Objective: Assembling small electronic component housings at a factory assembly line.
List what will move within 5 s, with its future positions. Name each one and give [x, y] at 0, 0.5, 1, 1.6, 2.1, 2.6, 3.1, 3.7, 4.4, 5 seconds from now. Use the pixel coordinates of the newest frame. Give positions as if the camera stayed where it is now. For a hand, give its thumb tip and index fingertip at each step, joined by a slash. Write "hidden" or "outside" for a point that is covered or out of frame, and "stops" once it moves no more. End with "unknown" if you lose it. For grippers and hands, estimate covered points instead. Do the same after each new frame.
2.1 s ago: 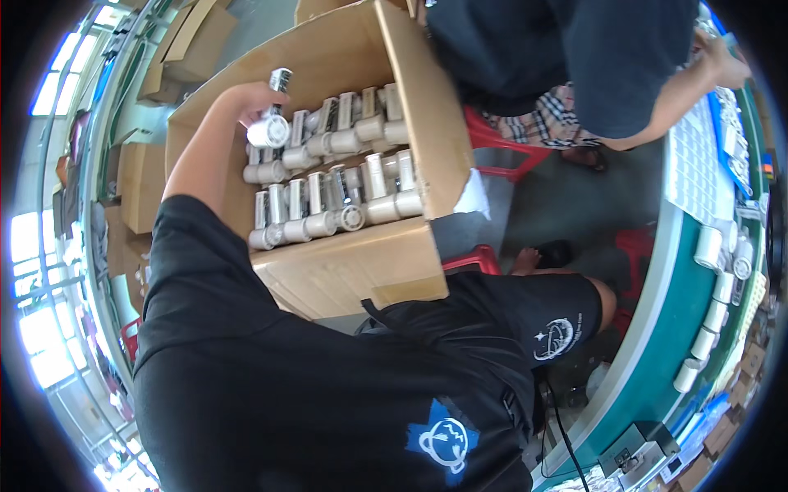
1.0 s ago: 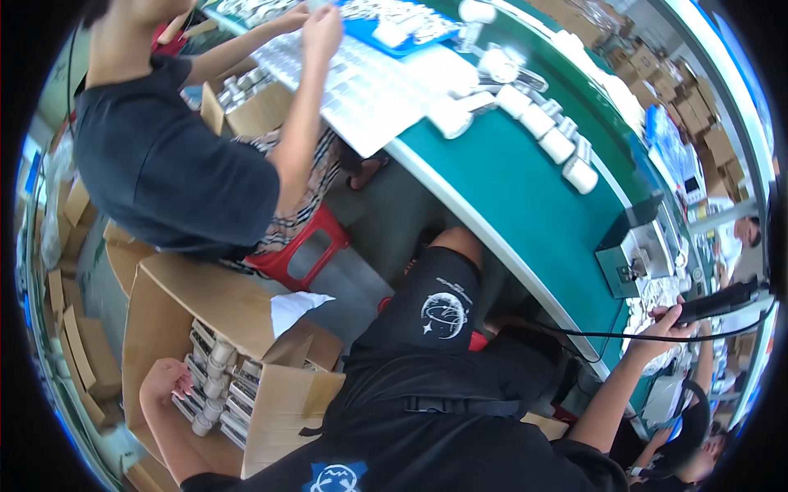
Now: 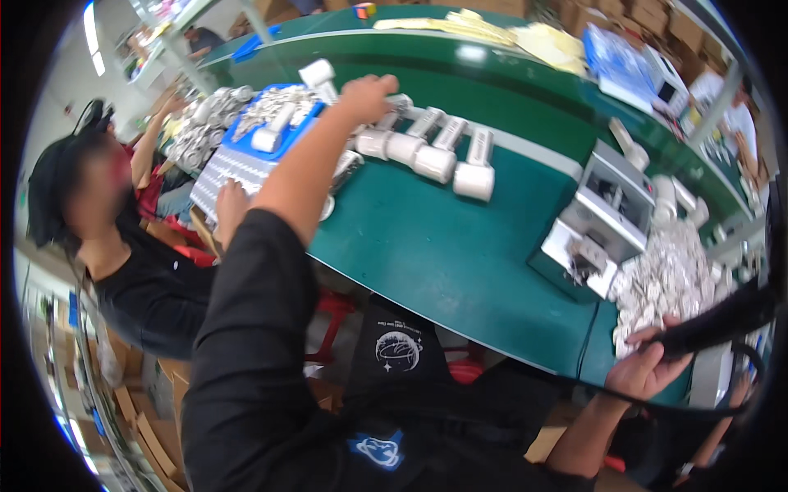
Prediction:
black electric screwdriver: [714, 326] [706, 331] [709, 332] [702, 336] [706, 331] [712, 321] hidden hidden hidden [711, 275]
pair of white handheld fans: [341, 172] [384, 192] [372, 204] [363, 194] [355, 189] [365, 194] [182, 395] [246, 444] [256, 438] hidden
left hand: [389, 110]/[389, 91] [404, 192]/[391, 172] [392, 210]/[357, 190] [377, 208]/[354, 191] [376, 204]/[350, 190] [382, 208]/[359, 192] [176, 449]/[182, 402] [239, 437]/[240, 447] [235, 427]/[237, 435] [304, 353]/[306, 324]
right hand: [661, 349]/[679, 325] [670, 346]/[686, 320] [660, 355]/[680, 326] [657, 361]/[674, 331] [656, 364]/[671, 332] [657, 358]/[676, 327] [649, 290]/[663, 270] [640, 233]/[664, 209] [650, 231]/[662, 232] [650, 299]/[661, 284]

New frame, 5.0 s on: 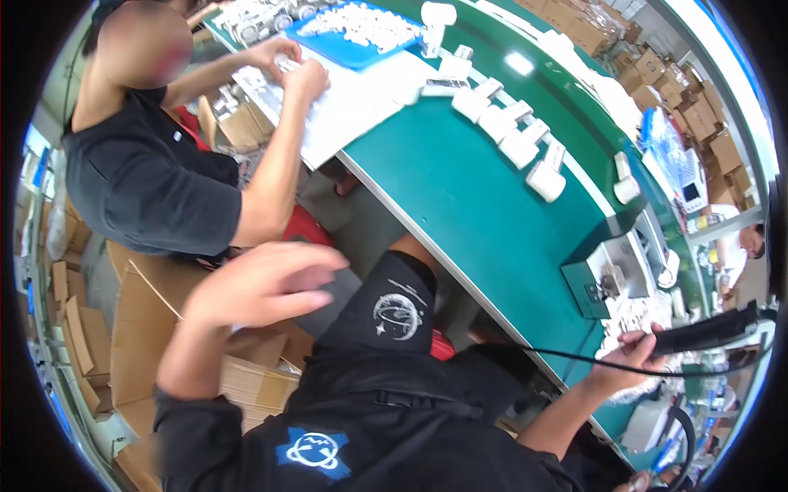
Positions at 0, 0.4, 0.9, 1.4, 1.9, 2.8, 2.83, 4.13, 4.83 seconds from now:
black electric screwdriver: [702, 335] [691, 353] [693, 365] [695, 359] [694, 369] [690, 371] [690, 373] [676, 364] [691, 294]
pair of white handheld fans: [491, 107] [491, 107] [491, 107] [491, 107] [488, 111] [491, 166] [484, 178] [376, 247] [182, 342]
left hand: [318, 300]/[331, 263] [363, 27]/[334, 11] [342, 28]/[334, 31] [516, 115]/[489, 102] [499, 123]/[479, 106] [501, 165]/[479, 152] [493, 180]/[472, 159] [418, 212]/[366, 200] [184, 325]/[178, 334]
right hand: [651, 337]/[660, 328] [650, 359]/[662, 345] [647, 375]/[668, 364] [640, 375]/[666, 360] [643, 383]/[667, 370] [639, 381]/[662, 368] [639, 382]/[662, 369] [647, 362]/[651, 341] [659, 291]/[659, 279]

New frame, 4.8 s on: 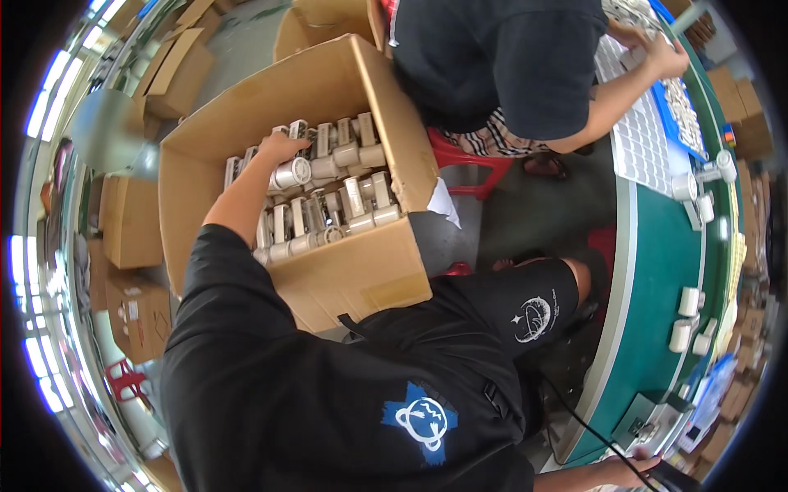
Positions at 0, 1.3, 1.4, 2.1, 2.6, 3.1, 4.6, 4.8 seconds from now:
black electric screwdriver: [671, 477] [687, 463] [687, 463] [687, 463] [687, 463] [687, 463] [671, 487] hidden
white handheld fan: [704, 337] [704, 337] [707, 322] [674, 385] [647, 404] [636, 432] [641, 422] [637, 427]
small white end cap: hidden hidden hidden hidden [574, 482] [633, 448] [636, 424] [632, 429]
left hand: [309, 146]/[289, 147] [700, 337]/[714, 320] [693, 327]/[705, 313] [676, 356]/[660, 360] [631, 400]/[653, 388] [613, 445]/[632, 436] [623, 439]/[641, 425] [617, 443]/[638, 432]
right hand: [658, 461]/[660, 455] [599, 477]/[609, 488] [583, 487]/outside [636, 381]/[669, 392] [573, 480]/[578, 483] [629, 455]/[636, 449] [673, 478]/[686, 471] unknown

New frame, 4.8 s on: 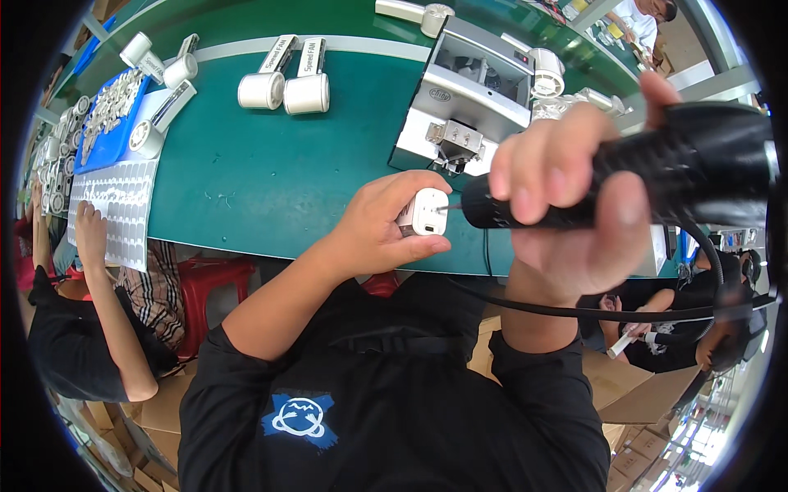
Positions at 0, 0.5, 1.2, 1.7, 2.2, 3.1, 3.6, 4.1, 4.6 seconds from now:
black electric screwdriver: [628, 176] [632, 195] [647, 138] [558, 100] [602, 139] [614, 163] [610, 166] [605, 164] [626, 161]
white handheld fan: [420, 214] [429, 216] [409, 214] [399, 215] [418, 215] [263, 164] [206, 128] [218, 139] [213, 147]
small white end cap: [430, 212] [439, 215] [414, 210] [404, 213] [431, 211] [303, 134] hidden hidden hidden
left hand: [445, 248]/[444, 189] [451, 251]/[448, 193] [431, 253]/[425, 187] [424, 252]/[416, 188] [448, 252]/[441, 191] [299, 184]/[276, 155] [233, 134]/[214, 114] [247, 136]/[231, 122] [279, 54]/[280, 28]
right hand: [652, 198]/[646, 53] [657, 215]/[652, 62] [599, 120]/[617, 52] [495, 120]/[515, 71] [636, 172]/[626, 37] [592, 159]/[605, 89] [583, 173]/[600, 97] [583, 171]/[597, 100] [569, 183]/[601, 114]

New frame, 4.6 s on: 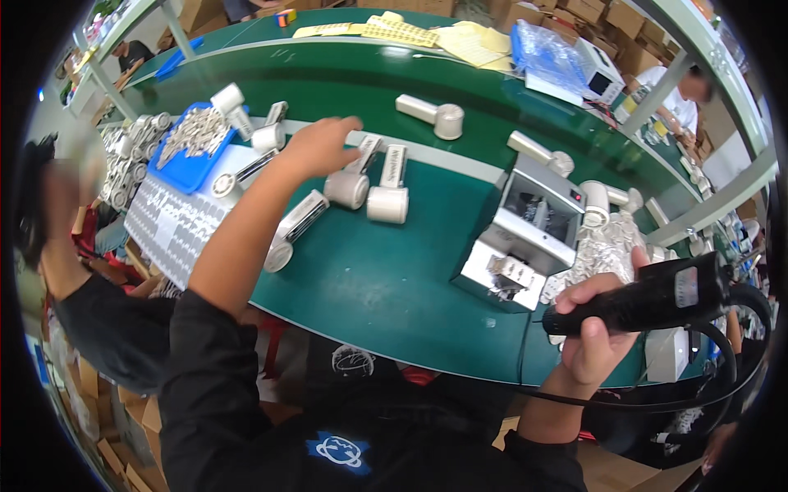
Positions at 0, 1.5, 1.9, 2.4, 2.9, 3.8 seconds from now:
black electric screwdriver: [640, 301] [622, 223] stops
white handheld fan: [433, 116] [432, 318] [434, 318] [428, 313] [414, 307] [418, 310]
small white end cap: hidden hidden hidden hidden [550, 282] [668, 237]
left hand: [356, 155]/[358, 129] [454, 328]/[458, 290] [458, 334]/[461, 302] [454, 330]/[455, 301] [440, 316]/[438, 286] [444, 324]/[445, 293]
right hand: [591, 322]/[631, 247] [565, 307]/[565, 300] [557, 300]/[550, 291] [547, 300]/[544, 295] [553, 300]/[549, 293] [664, 245]/[677, 223]

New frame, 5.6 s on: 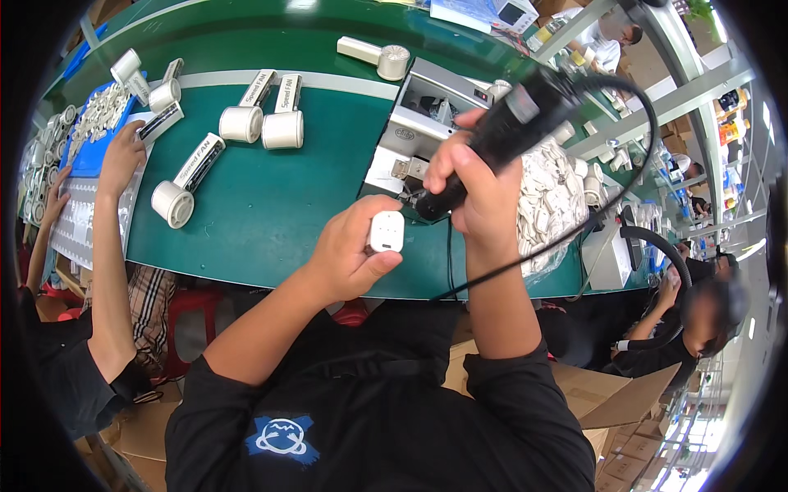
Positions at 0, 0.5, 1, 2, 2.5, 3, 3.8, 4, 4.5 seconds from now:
black electric screwdriver: [499, 139] [586, 179] [583, 179] [573, 148] [563, 144] [597, 180] [497, 79] stops
white handheld fan: [383, 234] [392, 238] [391, 237] [388, 233] [389, 238] [223, 189] [217, 196] stops
white handheld fan: [376, 57] [376, 57] [376, 57] [376, 57] [376, 57] [376, 57] [348, 33] outside [394, 249]
small white end cap: hidden hidden hidden hidden hidden hidden [481, 220] [470, 206] [390, 214]
left hand: [403, 260]/[391, 205] [418, 261]/[408, 207] [414, 269]/[398, 208] [416, 265]/[397, 208] [418, 264]/[401, 208] [257, 177]/[238, 171] [292, 38]/[296, 16] outside [402, 248]/[393, 176]
right hand: [462, 146]/[469, 118] [620, 194]/[571, 96] [600, 207]/[558, 110] [593, 160]/[547, 74] [567, 158]/[523, 75] [610, 205]/[577, 99] [486, 227]/[488, 212] [470, 222]/[474, 209] [409, 205]/[399, 189]

